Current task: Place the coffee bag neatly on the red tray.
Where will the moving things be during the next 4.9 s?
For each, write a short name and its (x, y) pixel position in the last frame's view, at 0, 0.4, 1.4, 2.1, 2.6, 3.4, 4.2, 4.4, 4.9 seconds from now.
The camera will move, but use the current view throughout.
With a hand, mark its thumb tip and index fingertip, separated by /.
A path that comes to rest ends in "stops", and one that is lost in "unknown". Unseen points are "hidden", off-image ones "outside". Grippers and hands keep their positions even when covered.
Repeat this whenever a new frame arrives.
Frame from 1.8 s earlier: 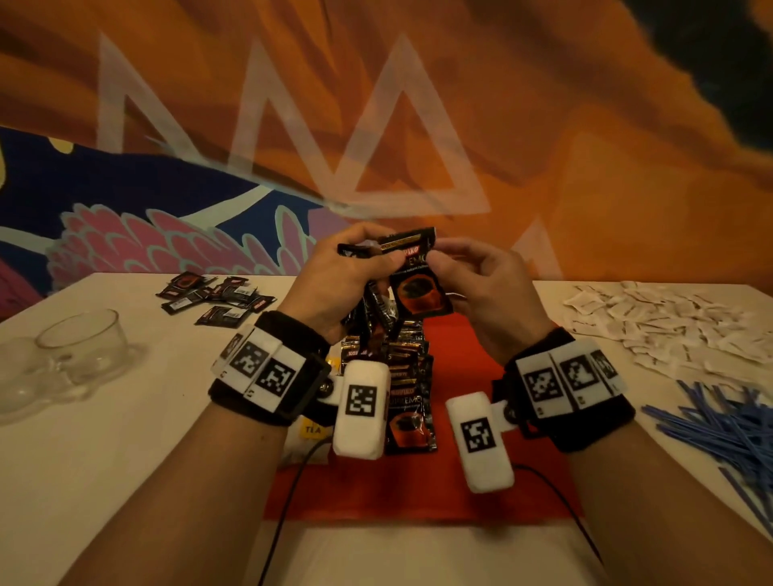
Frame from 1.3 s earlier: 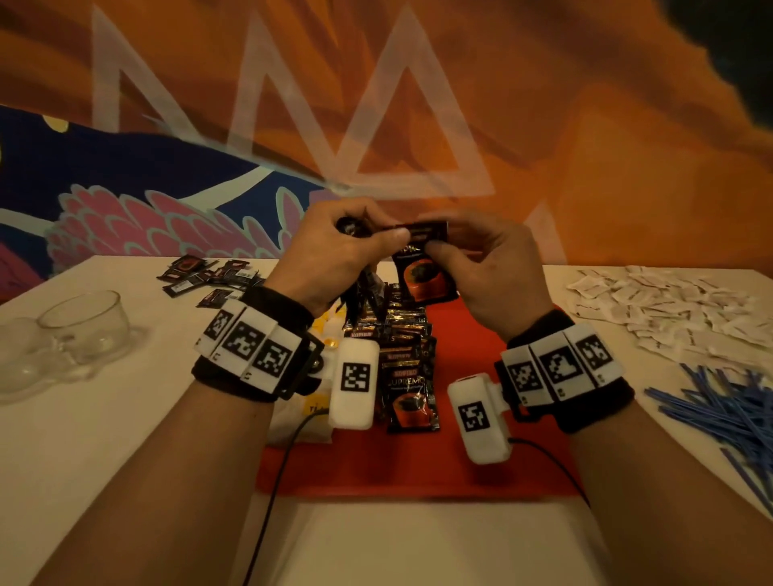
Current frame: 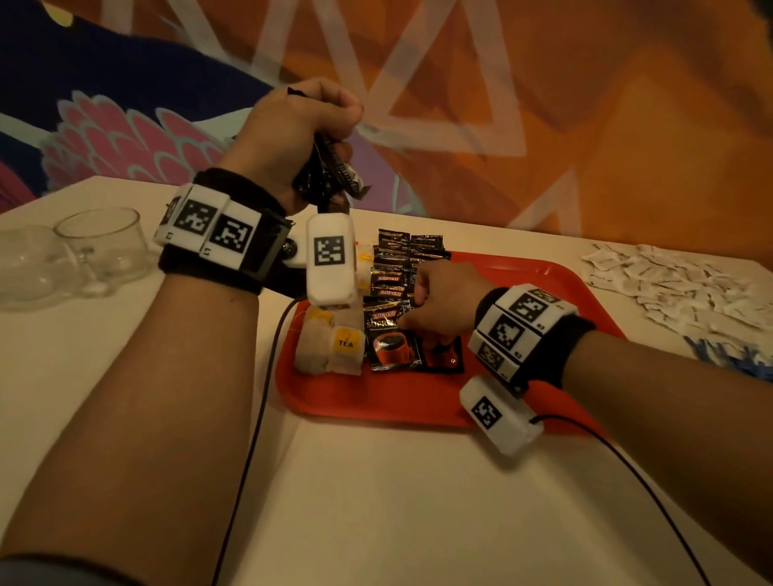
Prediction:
bunch of black coffee sachets: (326, 172) (368, 187) (391, 207) (386, 214) (350, 191) (346, 187) stops
black coffee sachet with red cup: (391, 344) (394, 367) (394, 367) (394, 367) (394, 367) (394, 367) (382, 351) (380, 346) (387, 348)
black coffee sachet with red cup: hidden hidden (508, 141) (468, 184) (453, 338) (437, 357) (444, 389) stops
left hand: (357, 118)/(356, 112) (381, 171)/(390, 126) (441, 118)/(421, 166) (440, 145)/(437, 181) (399, 110)/(389, 139) (394, 111)/(387, 134) stops
right hand: (397, 321)/(415, 300) (426, 204)/(429, 227) (476, 175)/(475, 167) (445, 218)/(452, 203) (453, 342)/(462, 339) (416, 372)/(394, 325) (384, 361)/(374, 322) (383, 357)/(377, 317) (409, 348)/(397, 298)

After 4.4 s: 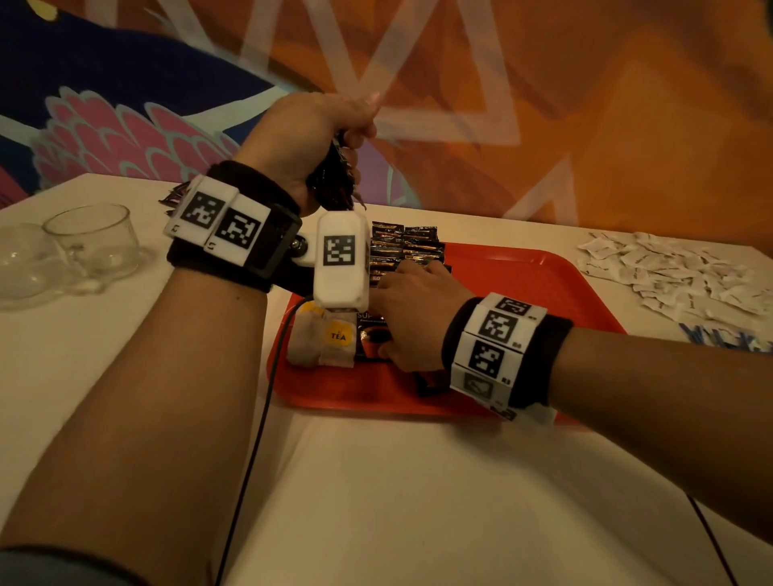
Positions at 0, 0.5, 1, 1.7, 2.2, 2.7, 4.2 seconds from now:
bunch of black coffee sachets: (331, 178) (330, 176) (334, 182) (345, 189) (302, 263) hidden hidden
black coffee sachet with red cup: (372, 338) (379, 340) (379, 340) (379, 340) (379, 340) (382, 349) (397, 349)
black coffee sachet with red cup: (429, 383) (429, 383) (427, 358) (423, 335) (427, 344) (433, 343) (452, 361)
left hand: (378, 101)/(370, 123) (377, 101)/(366, 124) (383, 108)/(372, 128) (394, 116)/(383, 136) (378, 243)/(346, 242) (385, 332)/(359, 310) (397, 304)/(388, 264)
right hand: (375, 350)/(369, 309) (400, 339)/(388, 290) (425, 370)/(409, 325) (421, 363)/(427, 315) (452, 315)/(483, 306) (415, 339)/(432, 281) (461, 305)/(478, 273)

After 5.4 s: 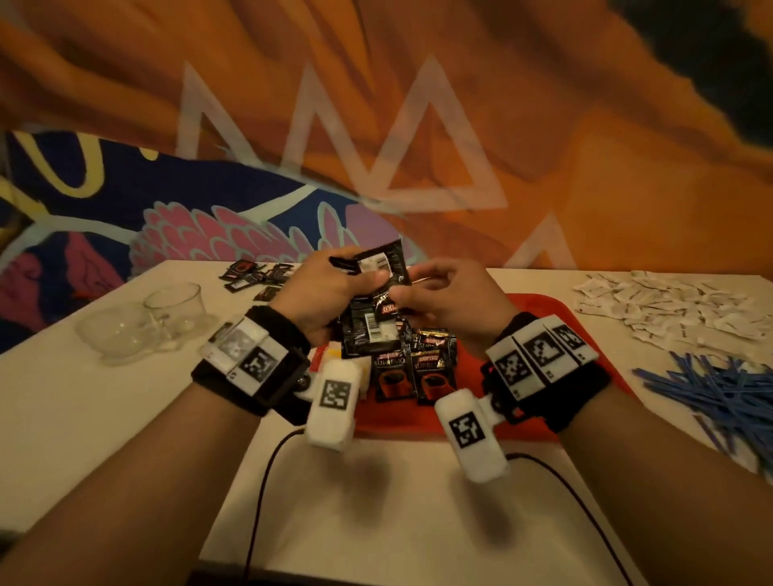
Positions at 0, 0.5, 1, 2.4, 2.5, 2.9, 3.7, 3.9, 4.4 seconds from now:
bunch of black coffee sachets: (366, 324) (360, 332) (351, 332) (331, 350) (338, 348) (354, 341) (356, 337) (359, 337) hidden
black coffee sachet with red cup: (383, 269) (394, 290) (386, 294) (388, 385) stops
black coffee sachet with red cup: hidden hidden hidden hidden hidden (375, 306) (390, 308) (395, 321) (441, 383)
left hand: (385, 275)/(390, 265) (388, 270)/(401, 276) (383, 239)/(381, 276) (329, 321)/(340, 300) (328, 329)/(345, 297) (358, 298)/(361, 277) (375, 269)/(387, 284) (385, 277)/(390, 291) (381, 342)/(381, 347)
right hand: (388, 294)/(401, 280) (414, 283)/(396, 270) (400, 298)/(408, 289) (405, 373)/(413, 369) (402, 358)/(413, 359) (375, 324)/(382, 317) (391, 295)/(409, 291) (399, 323)/(414, 310) (450, 381)/(459, 375)

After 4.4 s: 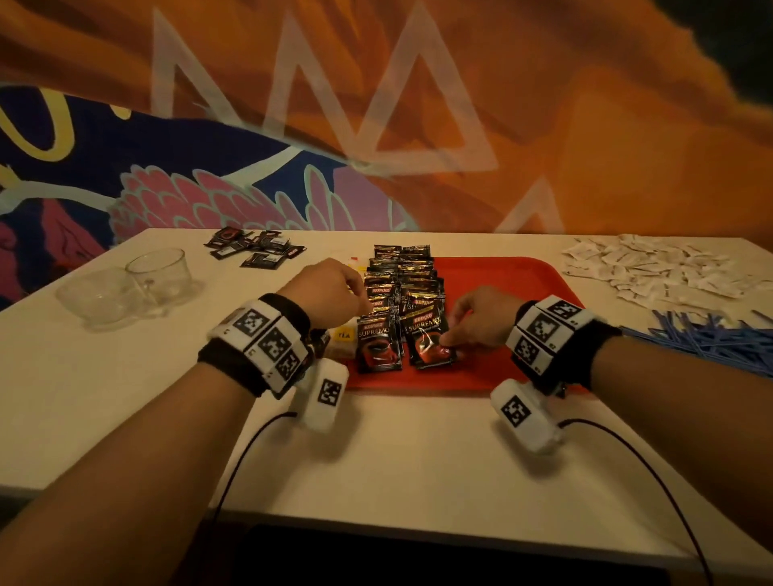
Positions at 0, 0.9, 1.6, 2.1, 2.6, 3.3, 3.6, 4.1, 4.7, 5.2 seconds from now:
bunch of black coffee sachets: hidden hidden hidden hidden (343, 274) (331, 277) (320, 279) (310, 307) (324, 297) (335, 288)
black coffee sachet with red cup: (428, 337) (421, 346) (416, 351) stops
black coffee sachet with red cup: hidden hidden hidden hidden (359, 250) (377, 225) (365, 232) (361, 296) (368, 356) (369, 353)
left hand: (370, 302)/(369, 307) (351, 337)/(385, 338) (342, 316)/(366, 315) (356, 307)/(367, 300) (360, 255)/(378, 219) (344, 198)/(356, 225) (351, 208)/(354, 227) (363, 256)/(361, 264) (383, 327)/(369, 314) (341, 276)/(365, 244)
right hand: (438, 339)/(446, 333) (420, 342)/(438, 328) (433, 322)/(455, 302) (438, 316)/(438, 320) (373, 271)/(384, 279) (390, 251)/(386, 245) (388, 267)/(369, 240) (378, 313)/(387, 305) (425, 358)/(428, 352) (398, 308)/(415, 314)

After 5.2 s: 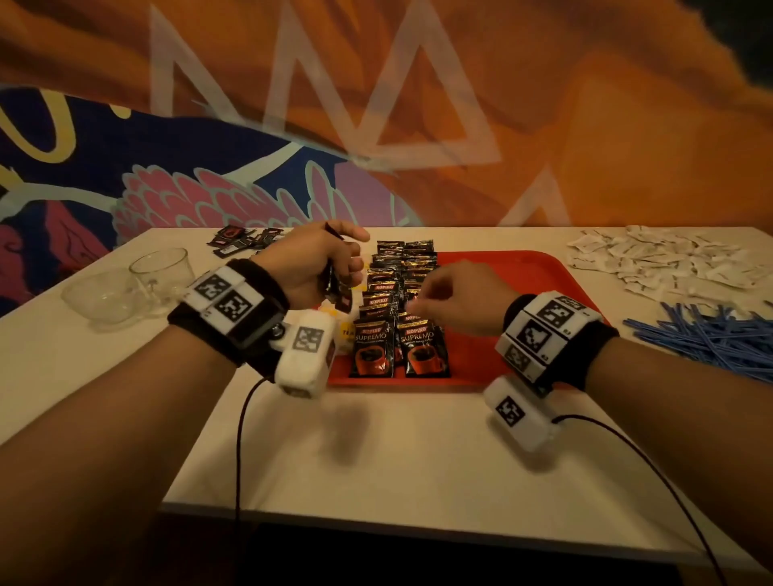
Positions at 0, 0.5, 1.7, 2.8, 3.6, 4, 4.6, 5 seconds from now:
black coffee sachet with red cup: (372, 349) (372, 349) (372, 349) (380, 334) stops
black coffee sachet with red cup: hidden (376, 245) (400, 297) (420, 331) stops
left hand: (343, 273)/(368, 239) (372, 243)/(383, 228) (395, 245)/(386, 284) (382, 333)/(378, 303) (384, 323)/(381, 299) (387, 326)/(381, 303) (376, 289)/(378, 278) (384, 205)/(401, 194)
right hand: (402, 304)/(419, 310) (381, 281)/(389, 266) (402, 299)/(407, 296) (409, 337)/(417, 305) (422, 315)/(434, 289) (425, 307)/(436, 285) (426, 290)/(442, 268) (374, 271)/(374, 264)

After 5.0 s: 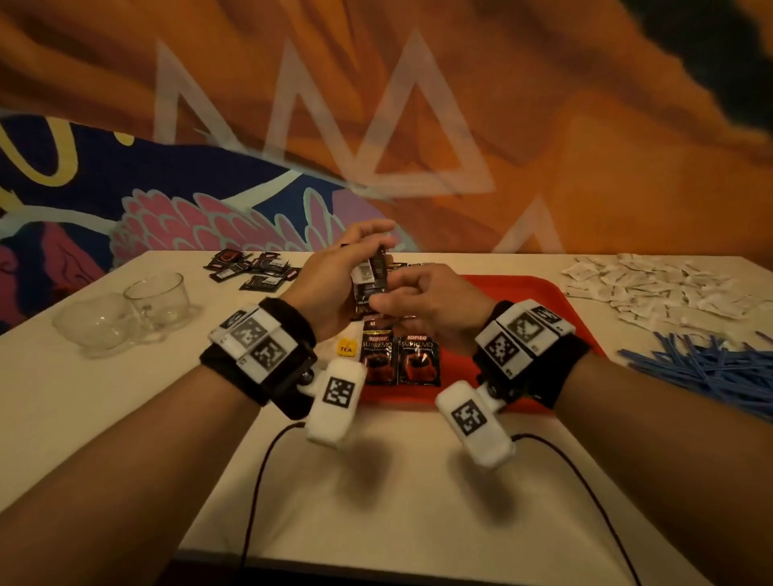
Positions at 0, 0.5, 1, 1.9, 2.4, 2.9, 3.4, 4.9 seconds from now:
black coffee sachet with red cup: (370, 278) (383, 290) (380, 317) (374, 367) stops
left hand: (380, 238)/(397, 226) (332, 240)/(359, 267) (371, 293)/(368, 295) (368, 324)/(357, 316) (341, 298)/(351, 288) (346, 298)/(353, 274) (364, 290)/(367, 262) (337, 284)/(339, 263)
right hand: (369, 303)/(370, 295) (393, 288)/(389, 281) (391, 315)/(404, 296) (448, 335)/(454, 346) (442, 321)/(451, 325) (437, 315)/(439, 314) (447, 301)/(442, 305) (449, 284)/(451, 280)

